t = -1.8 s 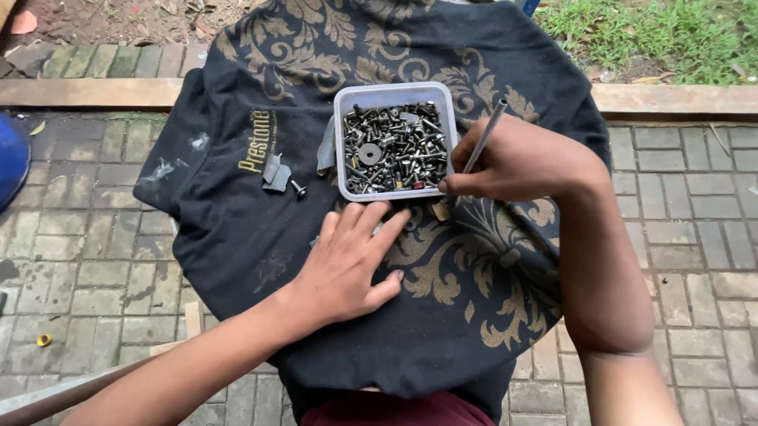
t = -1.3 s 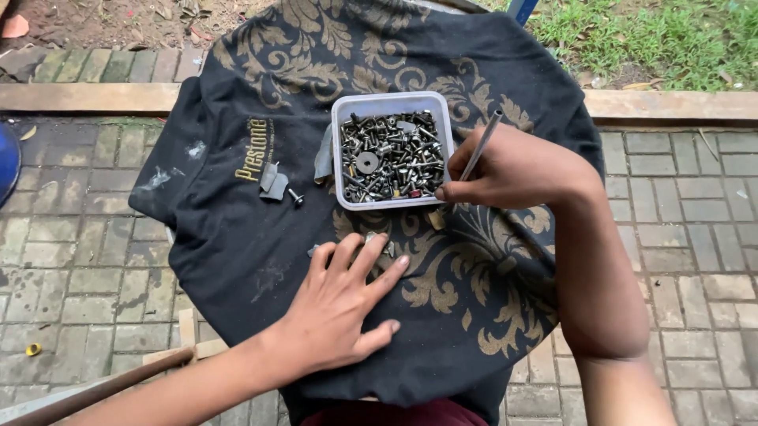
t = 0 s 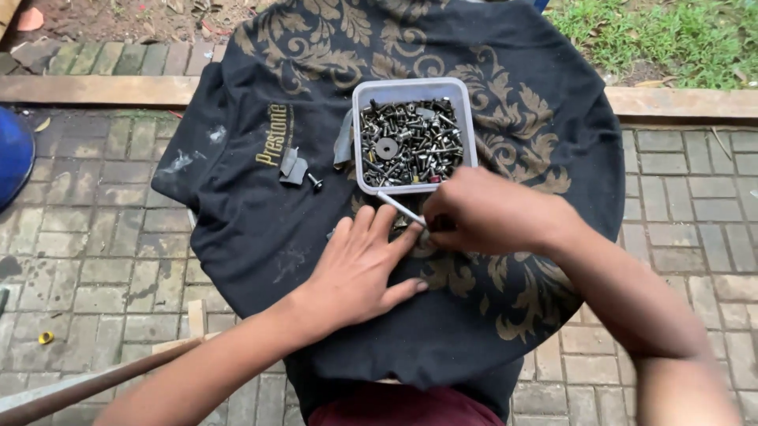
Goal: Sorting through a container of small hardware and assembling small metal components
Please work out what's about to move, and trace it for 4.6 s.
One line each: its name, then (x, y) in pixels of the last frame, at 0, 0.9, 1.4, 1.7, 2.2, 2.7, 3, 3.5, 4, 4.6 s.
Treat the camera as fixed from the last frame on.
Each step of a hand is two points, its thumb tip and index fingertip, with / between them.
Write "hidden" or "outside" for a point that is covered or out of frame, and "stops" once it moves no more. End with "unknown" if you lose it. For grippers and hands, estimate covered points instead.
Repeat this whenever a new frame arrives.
thin silver-handled brush: (410, 214) (431, 193) (422, 194) stops
left hand: (421, 286)/(418, 225) (398, 211)/(391, 210) (392, 233)/(414, 212) (388, 239)/(414, 227) (376, 268)/(382, 230) (383, 275)/(391, 227) (384, 275)/(388, 229) (377, 275)/(401, 207) (379, 279)/(392, 225) (369, 281)/(401, 210)
right hand: (433, 238)/(431, 233) (417, 259)/(422, 244) (410, 274)/(404, 242) (412, 260)/(405, 244) (408, 254)/(404, 245) (400, 261)/(417, 257) (404, 255)/(419, 245) (408, 293)/(413, 277) (411, 264)/(416, 249) (402, 304)/(410, 288)

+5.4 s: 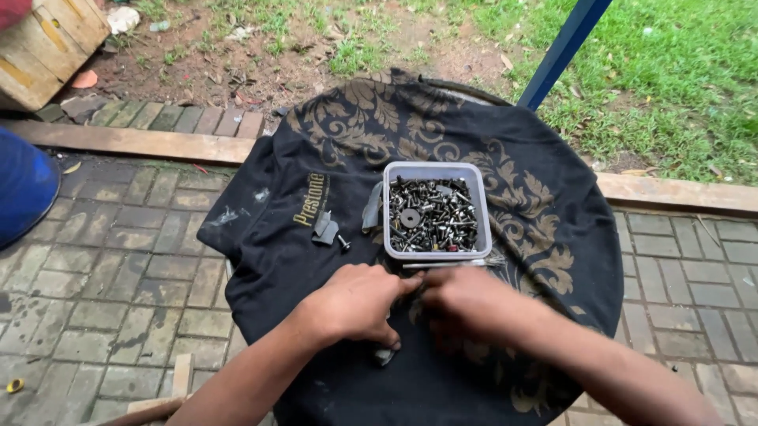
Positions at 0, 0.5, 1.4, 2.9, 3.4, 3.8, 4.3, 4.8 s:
left hand: (395, 347)/(420, 277) (390, 339)/(421, 272) (397, 343)/(410, 294) (399, 347)/(416, 300) (398, 342)/(408, 296) (400, 340)/(412, 296) (472, 310)/(469, 281) (468, 298)/(471, 285)
right hand: (433, 326)/(438, 314) (421, 352)/(421, 345) (424, 325)/(430, 316) (437, 314)/(441, 308) (426, 319)/(426, 307) (438, 314)/(443, 302) (489, 298)/(487, 289) (479, 301)/(475, 288)

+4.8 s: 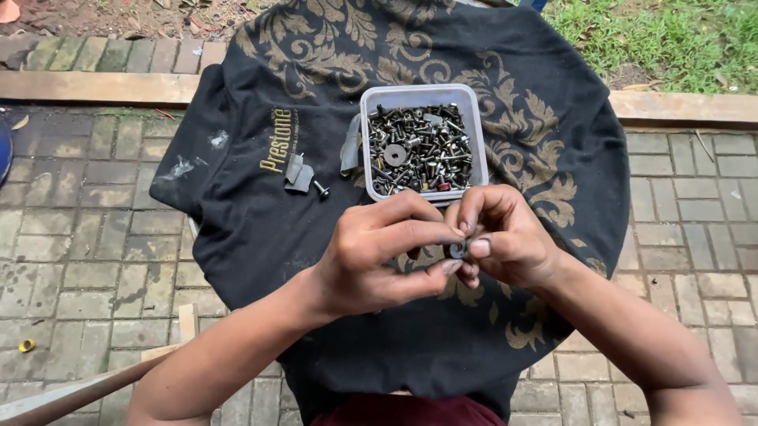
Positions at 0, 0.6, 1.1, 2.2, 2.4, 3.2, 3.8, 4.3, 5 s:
small black washer: (456, 250) (407, 208) (407, 202) (436, 172) (436, 173) (448, 182) (451, 189) (455, 189) (449, 190)
small folded sandpaper strip: hidden hidden hidden (466, 160) (465, 169) (468, 179) (470, 191) (477, 188) (496, 169)
left hand: (460, 250)/(464, 236) (415, 215)/(410, 200) (409, 207)/(408, 195) (439, 184)/(439, 157) (439, 185)/(428, 162) (443, 189)/(452, 167) (446, 194)/(456, 176) (447, 200)/(457, 177) (438, 199)/(449, 170)
right hand: (473, 248)/(469, 233) (450, 229)/(452, 221) (469, 221)/(477, 227) (482, 162)/(491, 141) (471, 170)/(499, 149) (470, 170)/(507, 166) (471, 181)/(504, 178) (482, 180)/(504, 187) (497, 174)/(520, 167)

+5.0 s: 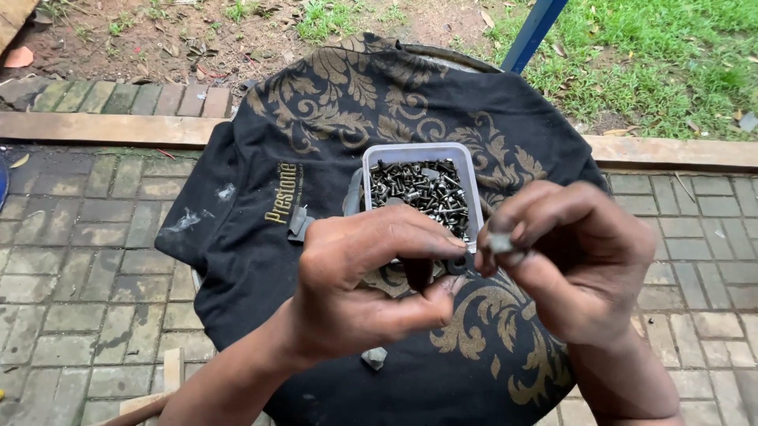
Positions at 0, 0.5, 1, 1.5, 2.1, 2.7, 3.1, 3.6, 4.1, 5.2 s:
small black washer: (456, 264) (460, 253) (467, 246) (470, 251) (469, 249) (470, 252) (469, 252) (465, 240) (464, 238) (470, 254)
small folded sandpaper strip: (499, 243) (480, 248) (478, 248) (485, 246) (486, 240) (487, 245) (484, 248) (482, 232) (498, 221) (485, 255)
left hand: (446, 270)/(457, 248) (442, 264)/(472, 233) (467, 260)/(477, 228) (468, 260)/(483, 231) (463, 258)/(479, 232) (465, 263)/(482, 235) (462, 260)/(485, 239) (458, 250)/(475, 227) (468, 264)/(469, 226) (468, 270)/(481, 237)
right hand: (500, 247)/(520, 241) (481, 263)/(484, 241) (478, 249)/(492, 250) (491, 245)/(503, 244) (490, 247)/(502, 246) (491, 252)/(500, 249) (485, 252)/(498, 251) (490, 235)/(505, 230) (506, 234)/(514, 220) (483, 295)/(491, 272)

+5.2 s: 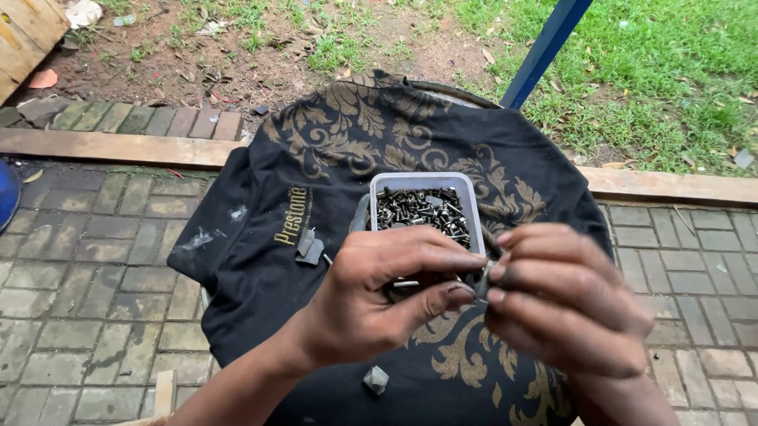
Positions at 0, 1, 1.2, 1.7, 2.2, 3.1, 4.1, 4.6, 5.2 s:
small black washer: (471, 279) (458, 274) (464, 274) (458, 251) (462, 269) (462, 269) (472, 272) hidden hidden
small folded sandpaper strip: (486, 282) (475, 278) (478, 282) (468, 255) (473, 283) (485, 279) (483, 276) (453, 311) (426, 343)
left hand: (469, 294)/(481, 264) (463, 292)/(461, 261) (459, 289)/(471, 258) (450, 256)/(458, 243) (455, 275)/(453, 261) (457, 268)/(447, 272) (465, 275)/(461, 281) (418, 222)/(422, 222) (419, 221)/(416, 203)
right hand: (483, 319)/(490, 298) (483, 284)/(490, 274) (487, 285)/(490, 274) (469, 264)/(480, 258) (478, 270)/(491, 269) (484, 266)/(498, 267) (477, 271)/(491, 276) (433, 322)/(446, 317) (443, 301)/(444, 301)

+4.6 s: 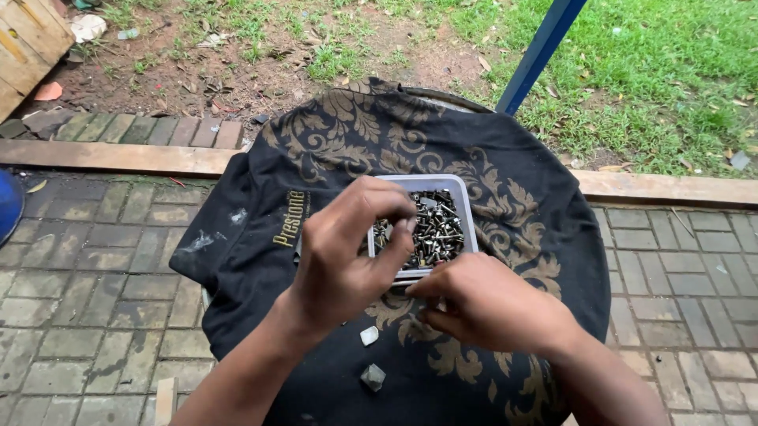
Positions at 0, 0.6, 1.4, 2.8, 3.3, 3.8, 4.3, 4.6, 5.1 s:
thin silver-handled brush: (407, 282) hidden hidden (571, 290) (561, 285) (579, 271) (580, 272) (570, 265) (556, 278)
small folded sandpaper strip: (443, 300) (419, 334) stops
left hand: (408, 216)/(410, 216) (408, 215)/(405, 198) (407, 266)/(419, 258) (446, 258)/(444, 230) (437, 258)/(445, 212) (456, 280)/(470, 275) (446, 267)/(449, 259) (445, 253)/(447, 245) (444, 259)/(450, 245)
right hand: (428, 318)/(439, 313) (438, 299)/(440, 299) (453, 312)/(466, 304) (470, 256)/(494, 249) (471, 240)/(495, 242) (480, 257)/(513, 263) (485, 257)/(509, 256) (484, 229)/(498, 230) (462, 257)/(451, 240)

